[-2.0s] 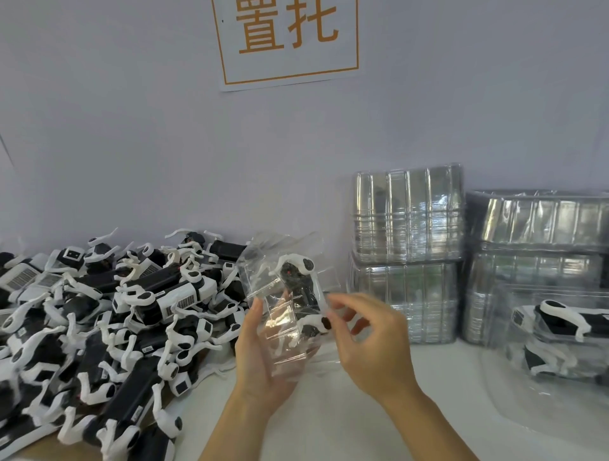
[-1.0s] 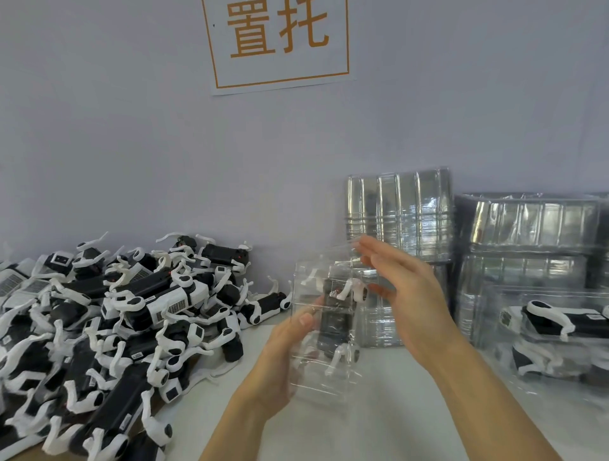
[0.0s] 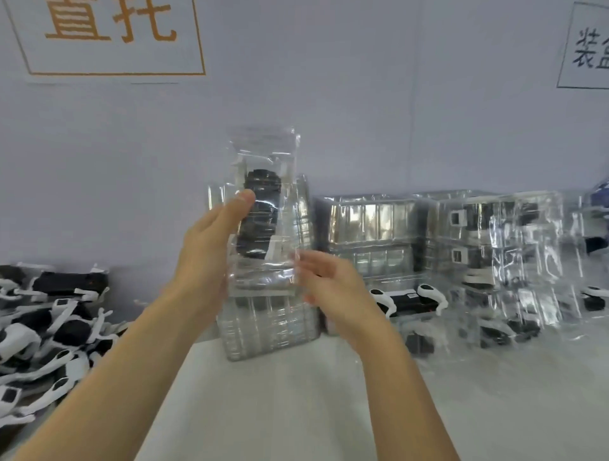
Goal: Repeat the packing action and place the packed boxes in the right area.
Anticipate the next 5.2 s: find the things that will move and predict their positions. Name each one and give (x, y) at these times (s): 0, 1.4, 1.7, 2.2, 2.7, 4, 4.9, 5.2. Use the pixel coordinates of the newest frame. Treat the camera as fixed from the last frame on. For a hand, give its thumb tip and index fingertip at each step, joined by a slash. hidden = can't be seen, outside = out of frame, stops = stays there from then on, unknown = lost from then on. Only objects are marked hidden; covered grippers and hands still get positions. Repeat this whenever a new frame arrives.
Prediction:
clear tray packed with a robot dog: (264, 214) (408, 264) (394, 264) (387, 263) (390, 261) (398, 264) stops
stack of nested clear trays: (369, 221) (369, 221) (369, 221) (369, 221) (374, 219) (292, 146) (181, 278) (180, 274)
left hand: (261, 196)/(263, 200) (406, 252)/(379, 219) (377, 229)/(355, 223) (347, 199)/(341, 181) (368, 212)/(357, 204) (231, 177)/(247, 176) (191, 270)/(165, 275) (184, 276)/(160, 275)
right hand: (292, 269)/(281, 252) (430, 248)/(418, 230) (416, 238)/(403, 224) (400, 242)/(382, 231) (399, 248)/(378, 240) (296, 195)/(295, 180) (215, 266)/(193, 278) (221, 274)/(198, 267)

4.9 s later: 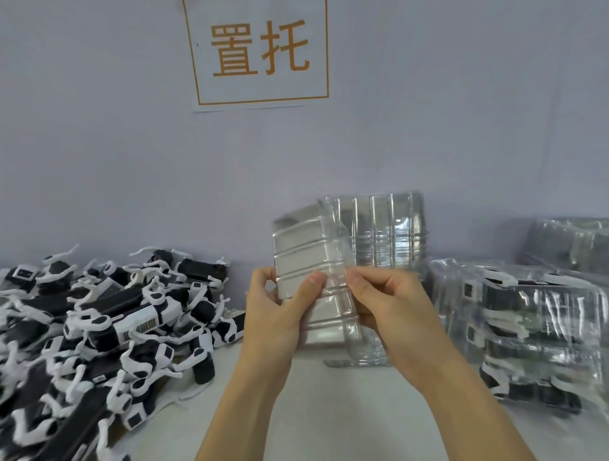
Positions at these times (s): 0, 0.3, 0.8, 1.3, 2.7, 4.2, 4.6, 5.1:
stack of nested clear trays: (314, 280) (313, 277) (312, 275) (311, 272) (310, 259) (322, 259) (342, 290) (334, 290)
left hand: (330, 275)/(298, 276) (323, 280)/(295, 276) (317, 278)/(294, 274) (320, 278)/(290, 273) (334, 290)/(299, 238) (359, 300)/(294, 231) (338, 285)/(331, 263) (322, 281)/(320, 257)
right hand: (346, 274)/(327, 282) (349, 282)/(330, 273) (348, 292)/(328, 277) (345, 304)/(322, 278) (330, 287)/(322, 262) (341, 262)/(328, 279) (352, 275)/(339, 284) (352, 278)/(330, 279)

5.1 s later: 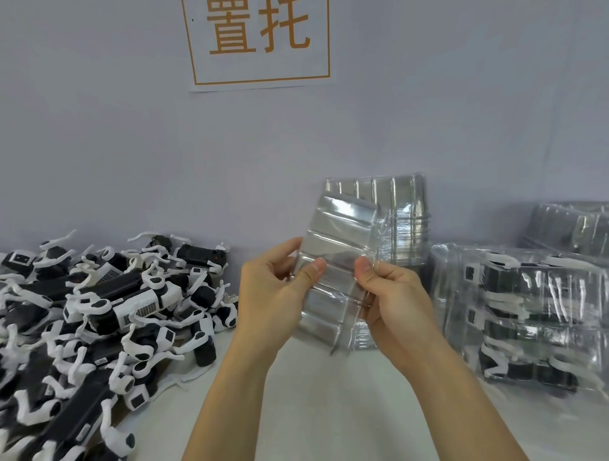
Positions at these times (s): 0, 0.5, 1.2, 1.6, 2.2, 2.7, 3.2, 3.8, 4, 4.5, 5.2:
stack of nested clear trays: (338, 269) (305, 260) (250, 250) (277, 252) (286, 263) (286, 260) (302, 273) (300, 271) (298, 272) (297, 278) (234, 261)
small bunch of clear molded trays: hidden (361, 269) (435, 181) (508, 178) (485, 210) (479, 210) stops
left hand: (324, 263)/(321, 238) (281, 243)/(283, 230) (227, 243)/(224, 234) (255, 245)/(257, 241) (265, 252)/(268, 242) (270, 251)/(273, 244) (288, 253)/(281, 248) (287, 256)/(281, 249) (284, 254)/(278, 246) (282, 254)/(284, 251) (221, 255)/(219, 248)
right hand: (355, 260)/(332, 261) (356, 257)/(339, 254) (488, 165)/(489, 162) (508, 148)/(510, 137) (477, 186)/(467, 188) (308, 248)/(301, 271) (322, 265)/(320, 276) (323, 266)/(310, 270) (320, 271)/(319, 281) (314, 274)/(306, 277) (394, 231)/(377, 230)

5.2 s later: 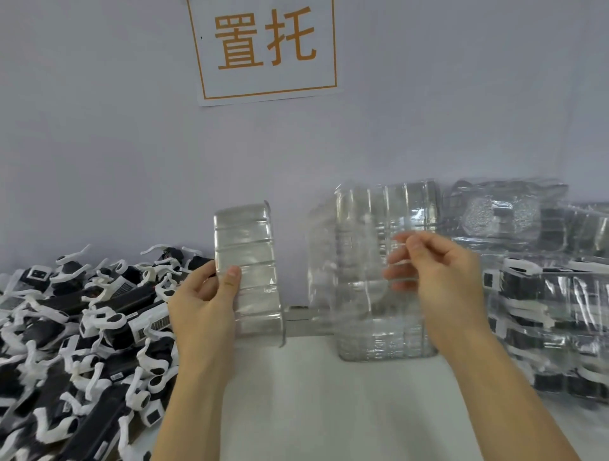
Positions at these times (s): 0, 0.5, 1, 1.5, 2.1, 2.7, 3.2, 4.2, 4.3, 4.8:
stack of nested clear trays: (248, 274) (287, 325) (299, 344) (296, 353) stops
single clear plastic tray: (366, 261) (380, 237) (372, 242) (337, 358) (322, 308) (318, 360) (335, 440) (314, 441) stops
black and white robot dog: (98, 423) (98, 423) (98, 423) (98, 423) (98, 423) (98, 423) (79, 445) (281, 278) (296, 281) (303, 305)
left hand: (235, 267)/(233, 261) (286, 292)/(280, 310) (310, 346)/(266, 331) (256, 256)/(269, 261) (270, 287)/(256, 300) (265, 335)/(237, 354) (147, 374)/(134, 372) (232, 270)/(239, 260) (248, 277)/(256, 266) (263, 287)/(268, 270)
right hand: (410, 239)/(393, 239) (431, 231)/(417, 227) (424, 244)/(413, 236) (371, 302)/(351, 302) (375, 275)/(362, 280) (344, 333)/(353, 329) (356, 380)/(366, 378) (278, 309)/(287, 269) (287, 301)/(298, 272) (312, 315)/(312, 300)

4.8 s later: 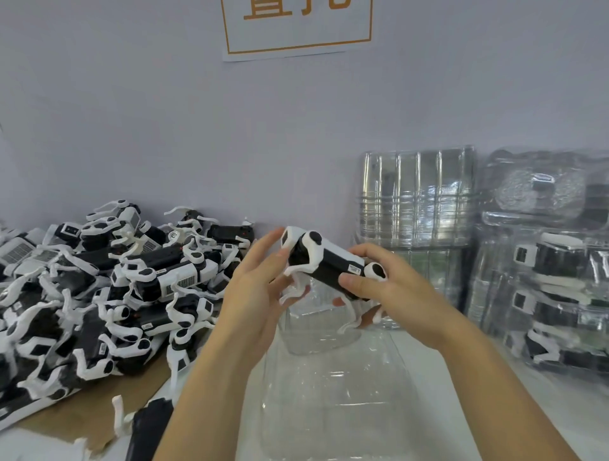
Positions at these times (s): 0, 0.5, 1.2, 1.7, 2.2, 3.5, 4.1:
single clear plastic tray: (338, 394) (338, 394) (336, 390) (338, 384) (337, 387) (334, 385) (336, 378)
black and white robot dog: (331, 266) (327, 269) (321, 301) (324, 344) (326, 346) (322, 352) (335, 352)
left hand: (289, 248)/(294, 232) (294, 262)/(299, 247) (283, 328)/(297, 334) (280, 325)/(299, 333) (298, 345)/(306, 329) (295, 352)/(303, 328) (297, 349)/(298, 332)
right hand: (338, 278)/(338, 263) (327, 283)/(324, 272) (324, 311)/(324, 298) (333, 355)/(323, 334) (334, 357)/(321, 341) (302, 374)/(293, 336) (358, 345)/(348, 325)

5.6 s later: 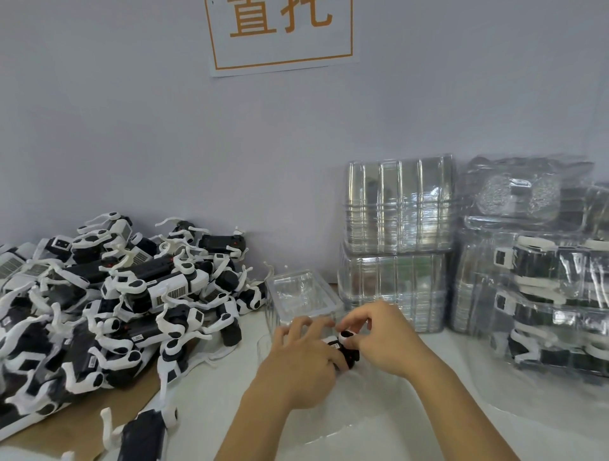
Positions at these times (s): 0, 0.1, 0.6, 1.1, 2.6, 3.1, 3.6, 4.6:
single clear plastic tray: (333, 385) (334, 386) (326, 385) (327, 386) (328, 382) (330, 384) (347, 327) (328, 277)
black and white robot dog: (338, 352) (338, 352) (323, 357) (319, 361) (323, 362) (334, 371) (337, 323) (321, 268)
left hand: (334, 352)/(356, 357) (331, 350)/(347, 364) (310, 337)/(302, 327) (302, 339)/(294, 329) (307, 335)/(300, 334) (346, 423)/(339, 349) (347, 368)/(342, 295) (337, 329)/(324, 265)
right hand: (341, 340)/(332, 329) (341, 338)/(332, 329) (318, 356)/(326, 322) (317, 373)/(318, 317) (326, 345)/(327, 311) (349, 319)/(346, 324) (371, 266)/(361, 262) (349, 258)/(364, 217)

